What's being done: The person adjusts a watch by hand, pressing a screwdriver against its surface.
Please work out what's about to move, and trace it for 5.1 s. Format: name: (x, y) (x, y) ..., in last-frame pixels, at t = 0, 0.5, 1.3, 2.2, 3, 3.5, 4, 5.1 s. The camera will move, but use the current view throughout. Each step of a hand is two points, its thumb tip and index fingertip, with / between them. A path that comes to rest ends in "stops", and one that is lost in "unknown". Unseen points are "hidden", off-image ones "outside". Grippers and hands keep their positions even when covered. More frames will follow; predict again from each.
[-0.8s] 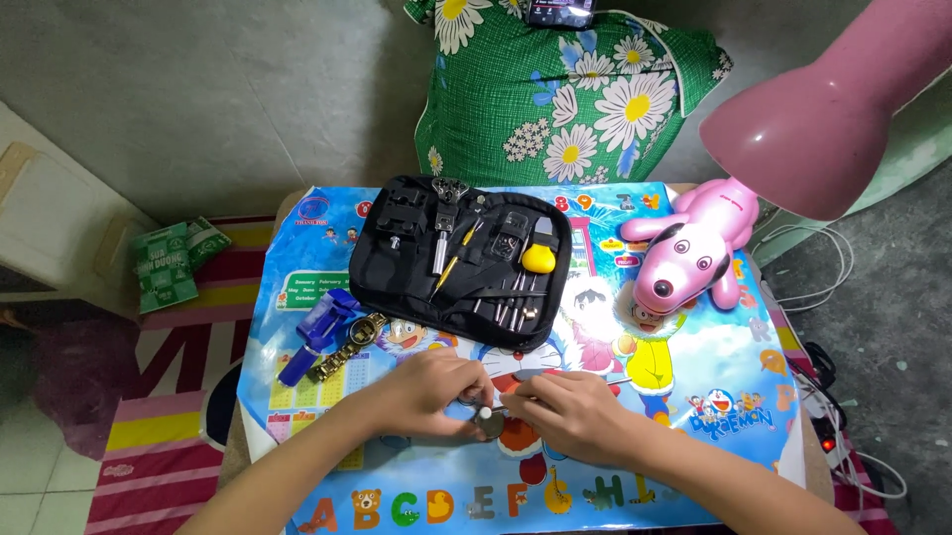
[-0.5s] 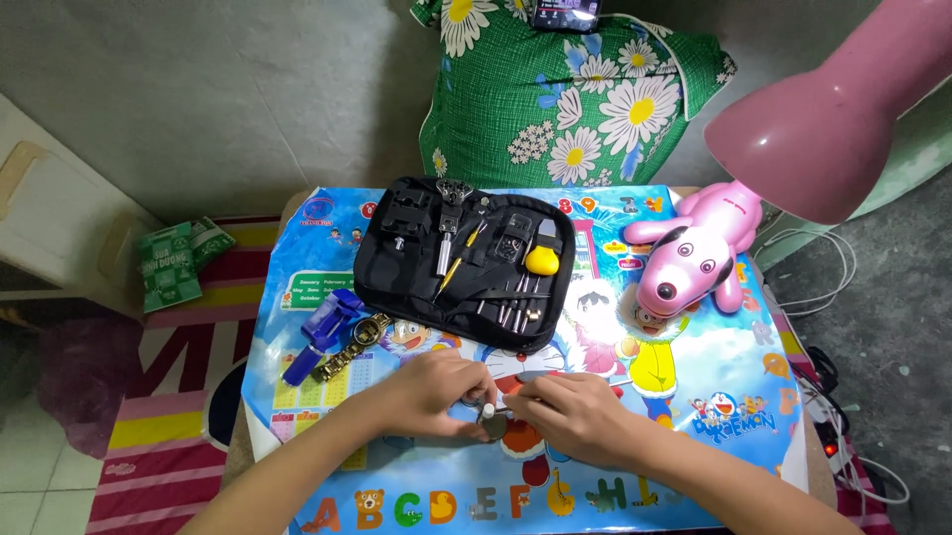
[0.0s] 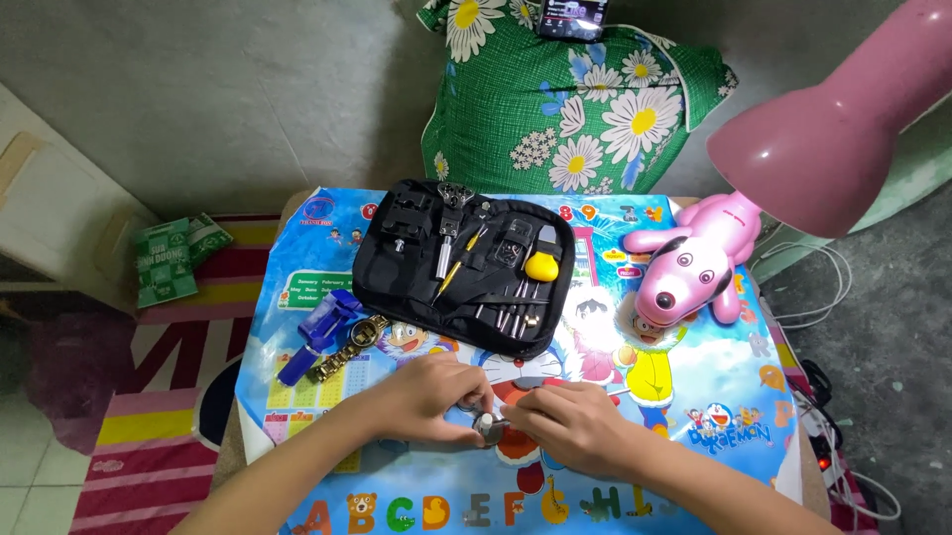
left hand: (480, 440)/(477, 408) (483, 448)/(475, 412) (485, 451)/(473, 411) (484, 444)/(478, 408) (471, 459)/(476, 420) (475, 450)/(477, 417) (481, 433)/(471, 407) (474, 432)/(473, 402)

